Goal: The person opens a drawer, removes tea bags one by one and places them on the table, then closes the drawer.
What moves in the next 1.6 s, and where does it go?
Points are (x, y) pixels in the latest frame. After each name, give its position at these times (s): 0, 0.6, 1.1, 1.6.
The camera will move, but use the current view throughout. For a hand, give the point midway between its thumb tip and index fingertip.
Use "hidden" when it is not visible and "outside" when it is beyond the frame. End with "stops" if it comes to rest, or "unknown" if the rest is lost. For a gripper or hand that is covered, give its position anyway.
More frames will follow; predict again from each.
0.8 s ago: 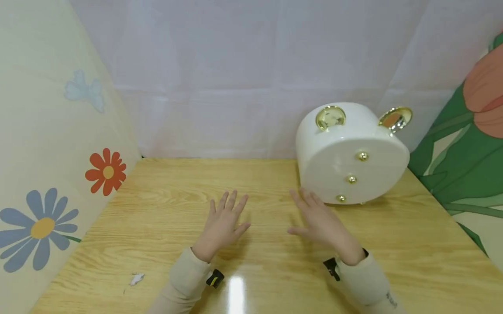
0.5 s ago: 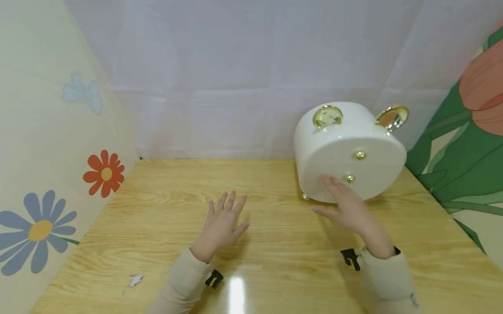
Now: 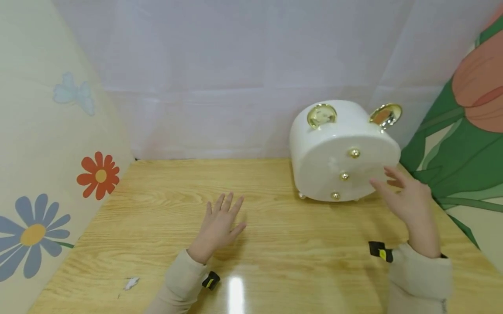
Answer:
right hand: (391, 170) (401, 160) (388, 154) (389, 157)

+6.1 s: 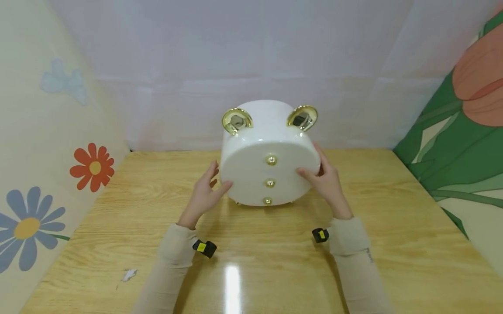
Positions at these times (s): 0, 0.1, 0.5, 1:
right hand: (316, 155) (316, 154) (325, 153) (302, 157)

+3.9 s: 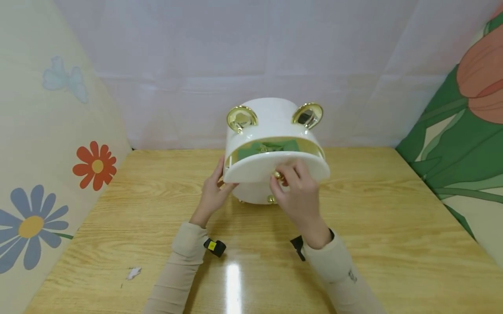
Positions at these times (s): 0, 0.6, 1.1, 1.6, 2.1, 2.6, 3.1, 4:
arched white drawer with gold knob: (278, 173) (279, 179) (280, 184) (281, 189) stops
teal tea bag packet: (269, 149) (269, 149) (269, 149) (269, 149) (269, 149) (269, 149) (269, 149) (269, 170)
right hand: (287, 173) (289, 181) (290, 186) (291, 194) (291, 198) (297, 195) (313, 162) (289, 171)

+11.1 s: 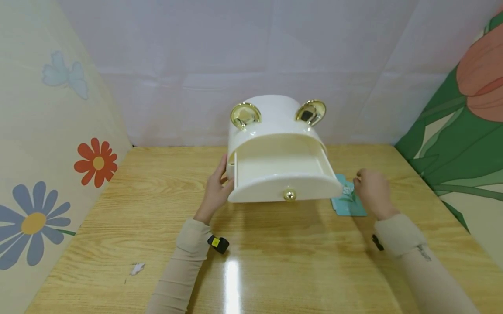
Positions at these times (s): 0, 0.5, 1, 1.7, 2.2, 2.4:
right hand: (367, 179) (369, 163) (355, 169) (317, 200) (301, 200) (299, 199)

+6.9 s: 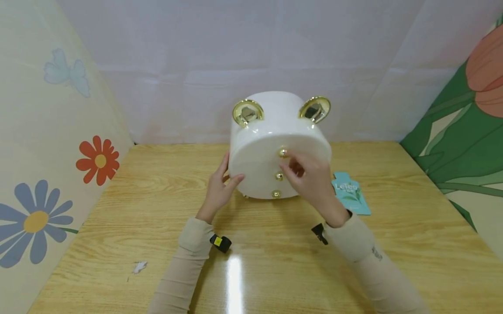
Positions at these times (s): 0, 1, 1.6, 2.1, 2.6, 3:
right hand: (291, 161) (286, 178) (288, 178) (290, 181) (291, 185) (291, 191)

